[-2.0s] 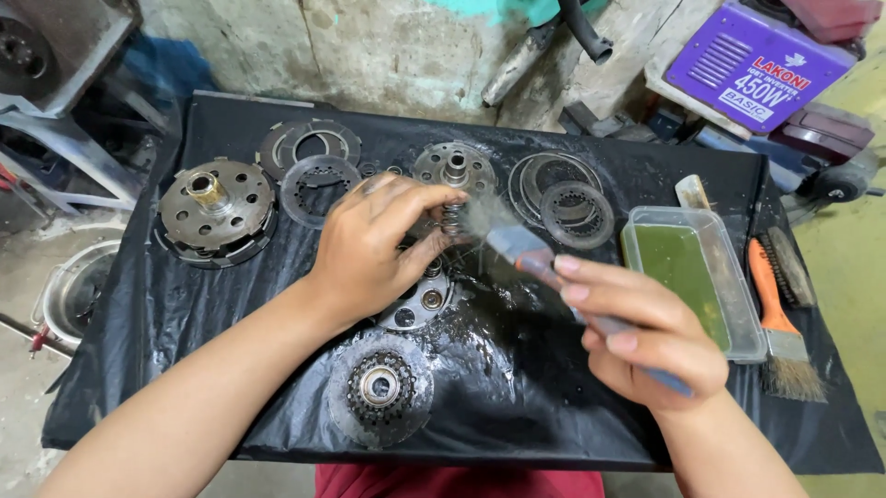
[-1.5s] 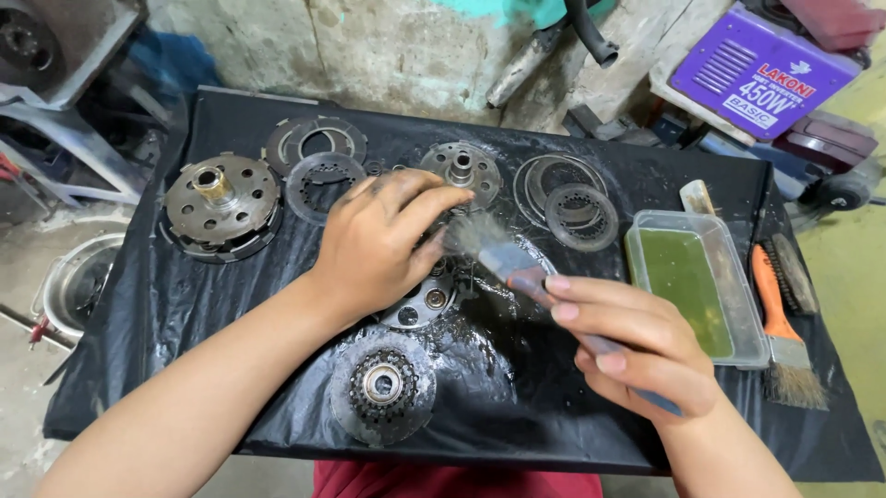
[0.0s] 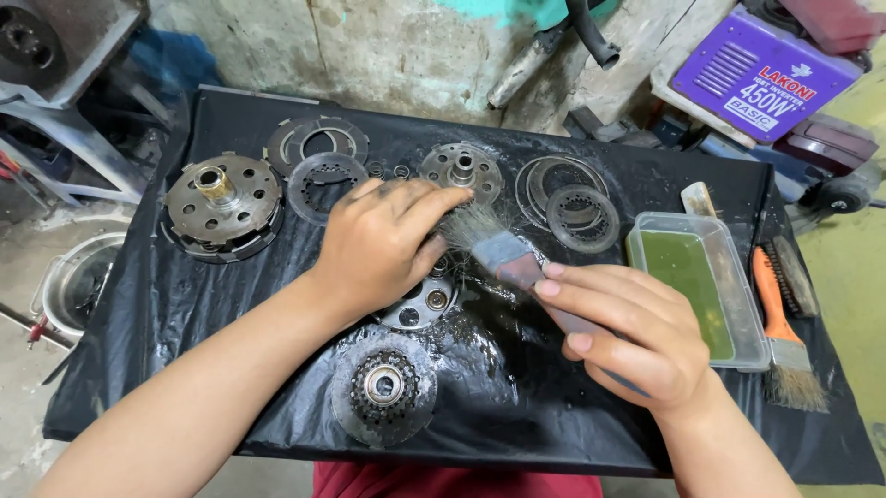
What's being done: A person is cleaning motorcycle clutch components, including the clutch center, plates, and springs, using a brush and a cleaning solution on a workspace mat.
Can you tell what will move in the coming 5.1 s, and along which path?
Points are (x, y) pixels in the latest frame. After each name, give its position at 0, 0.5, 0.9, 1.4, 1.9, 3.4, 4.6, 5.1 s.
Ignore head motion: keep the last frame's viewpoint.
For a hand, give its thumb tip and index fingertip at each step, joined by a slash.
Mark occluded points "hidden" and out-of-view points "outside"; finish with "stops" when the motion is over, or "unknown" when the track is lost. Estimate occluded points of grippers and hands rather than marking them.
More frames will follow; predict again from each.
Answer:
paintbrush with orange and blue handle: (545, 290) (564, 262) (565, 266) (570, 271) (565, 286) (574, 281) (585, 282) (576, 279)
small metal clutch spring: (446, 227) (457, 212) (458, 211) (456, 216) (452, 215) (453, 216) (460, 218) (465, 219)
left hand: (439, 232)/(461, 190) (453, 219)/(458, 187) (455, 218)/(459, 184) (457, 219)/(462, 185) (444, 218)/(462, 181) (448, 215)/(466, 184) (476, 238)/(472, 193) (476, 242)/(478, 187)
right hand: (571, 343)/(573, 337) (593, 299)/(606, 304) (589, 315)/(610, 313) (598, 311)/(618, 314) (598, 339)/(611, 331) (616, 333)/(637, 320) (631, 321)/(665, 313) (616, 326)/(640, 313)

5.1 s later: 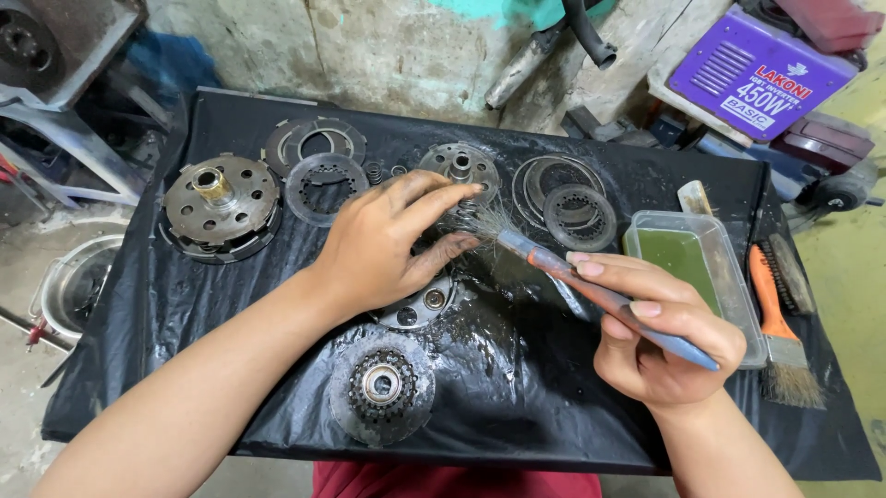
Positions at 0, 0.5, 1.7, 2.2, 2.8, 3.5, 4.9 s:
paintbrush with orange and blue handle: (572, 277) (571, 275) (571, 277) (591, 279) (582, 260) (570, 260) (578, 285)
left hand: (473, 241)/(475, 186) (464, 238)/(476, 177) (456, 240)/(481, 191) (472, 243)/(479, 184) (450, 222)/(468, 187) (442, 223)/(468, 189) (463, 237)/(471, 193)
right hand: (612, 323)/(636, 310) (615, 318)/(636, 309) (614, 317)/(638, 304) (642, 316)/(684, 314) (624, 306)/(650, 295) (594, 293)/(608, 291) (617, 335)/(640, 327)

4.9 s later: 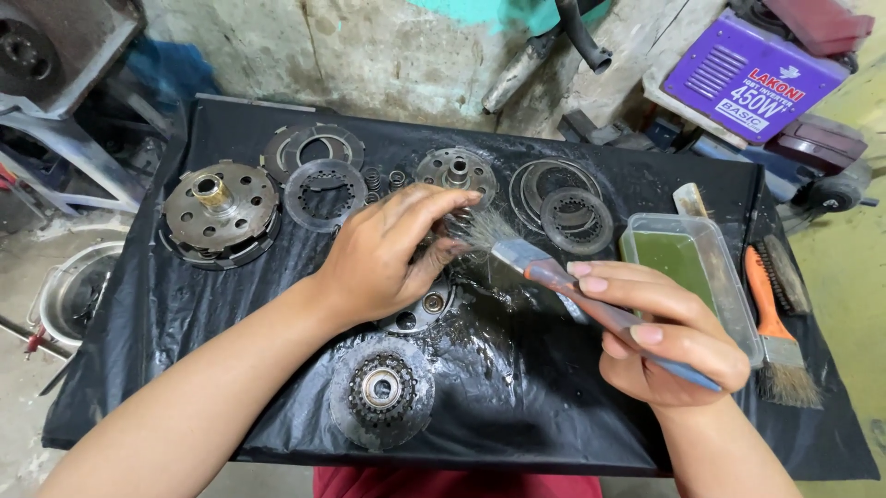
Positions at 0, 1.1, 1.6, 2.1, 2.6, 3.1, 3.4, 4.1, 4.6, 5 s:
paintbrush with orange and blue handle: (573, 288) (549, 251) (569, 236) (571, 229) (568, 227) (572, 237) (575, 232) (568, 227) stops
small metal clutch spring: (460, 223) (431, 198) (448, 217) (452, 216) (459, 218) (448, 215) stops
left hand: (460, 241)/(468, 198) (426, 201)/(441, 171) (448, 221)/(454, 189) (452, 223)/(456, 190) (453, 223)/(461, 194) (446, 219)/(457, 185) (452, 220)/(455, 184) stops
right hand: (612, 337)/(634, 328) (561, 277)/(578, 258) (602, 236)/(587, 226) (613, 236)/(586, 223) (607, 235)/(582, 224) (607, 236)/(586, 229) (615, 231)/(587, 220) (607, 232)/(581, 218) stops

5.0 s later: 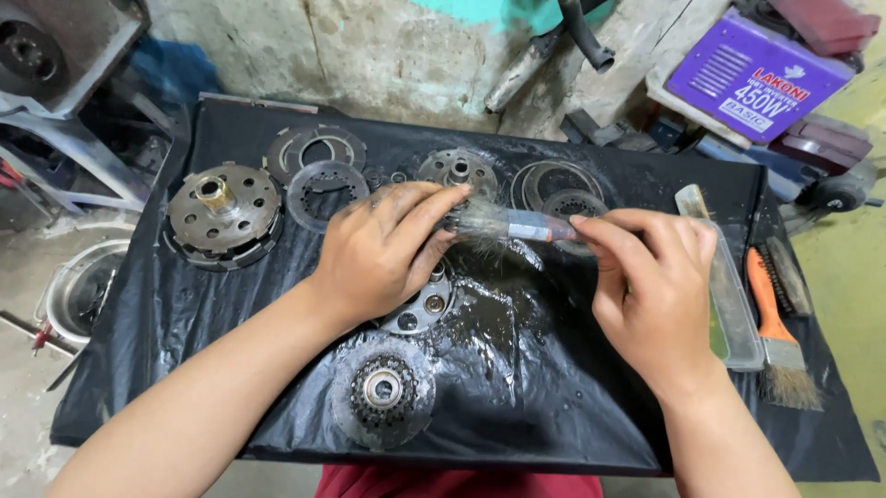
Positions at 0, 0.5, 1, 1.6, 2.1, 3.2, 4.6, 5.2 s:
small metal clutch spring: (451, 217) (454, 221) (450, 219) (450, 215) (453, 216) (456, 220) (461, 224) (459, 234)
left hand: (455, 227)/(461, 189) (455, 230)/(464, 191) (453, 226)/(464, 191) (457, 227)/(461, 187) (460, 228)/(461, 188) (457, 227)/(458, 196) (467, 237)/(470, 194) (453, 229)/(479, 198)
right hand: (602, 236)/(579, 224) (603, 238)/(582, 226) (598, 237)/(578, 224) (603, 234)/(574, 224) (610, 234)/(572, 228) (628, 234)/(584, 228) (627, 240)/(581, 226) (602, 236)/(574, 232)

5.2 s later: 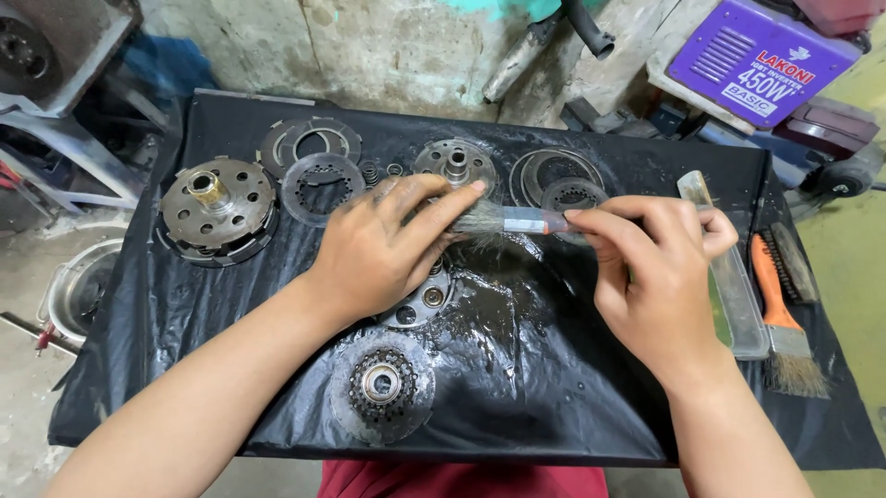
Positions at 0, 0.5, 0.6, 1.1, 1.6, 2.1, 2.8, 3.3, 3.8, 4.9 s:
paintbrush with orange and blue handle: (562, 223) (570, 225) (572, 221) (572, 226) (580, 218) (569, 221) (559, 229) (554, 233) (555, 233) (563, 229)
small metal clutch spring: (455, 224) (455, 223) (456, 222) (455, 223) (459, 215) (454, 211) (410, 237) (406, 249) stops
left hand: (450, 219)/(475, 186) (457, 225)/(465, 194) (460, 226)/(465, 195) (458, 227)/(466, 197) (460, 225)/(466, 192) (467, 228)/(464, 183) (409, 246)/(411, 230) (370, 243)/(394, 249) (376, 245)/(402, 253) (345, 195)/(384, 181)
right hand: (602, 224)/(573, 220) (587, 224)/(575, 211) (594, 218)/(582, 210) (592, 218)/(577, 214) (603, 214)/(586, 209) (587, 224)/(577, 210) (580, 231)/(579, 222) (575, 235)/(575, 225) (575, 236)/(575, 225) (583, 230)/(584, 222)

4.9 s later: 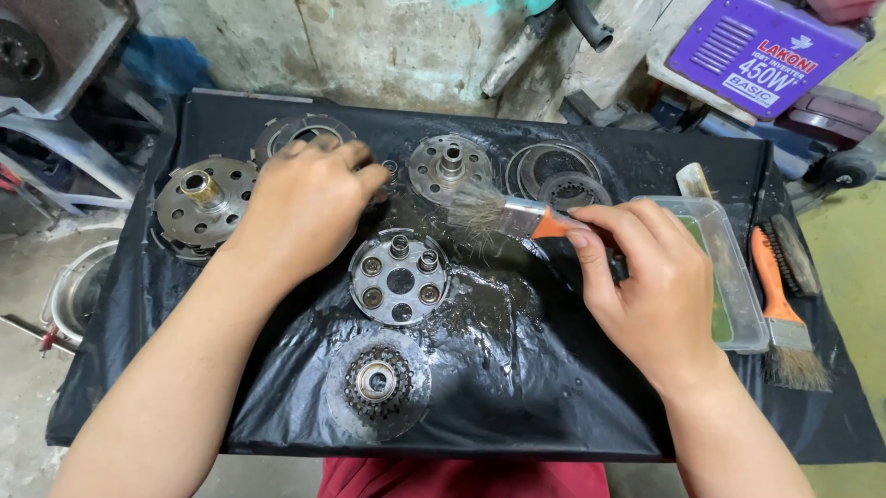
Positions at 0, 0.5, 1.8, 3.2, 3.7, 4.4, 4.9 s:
paintbrush with orange and blue handle: (558, 224) (565, 214) (550, 219) (539, 186) stops
small metal clutch spring: (370, 174) hidden (419, 179) stops
left hand: (340, 192)/(378, 178) (350, 198)/(361, 186) (430, 195)/(418, 179) (447, 212)/(438, 164) (442, 207)/(429, 164) (453, 216)/(432, 170) (446, 213)/(415, 137)
right hand: (578, 225)/(579, 217) (586, 224)/(584, 209) (571, 238)/(583, 215) (562, 189)/(566, 173) stops

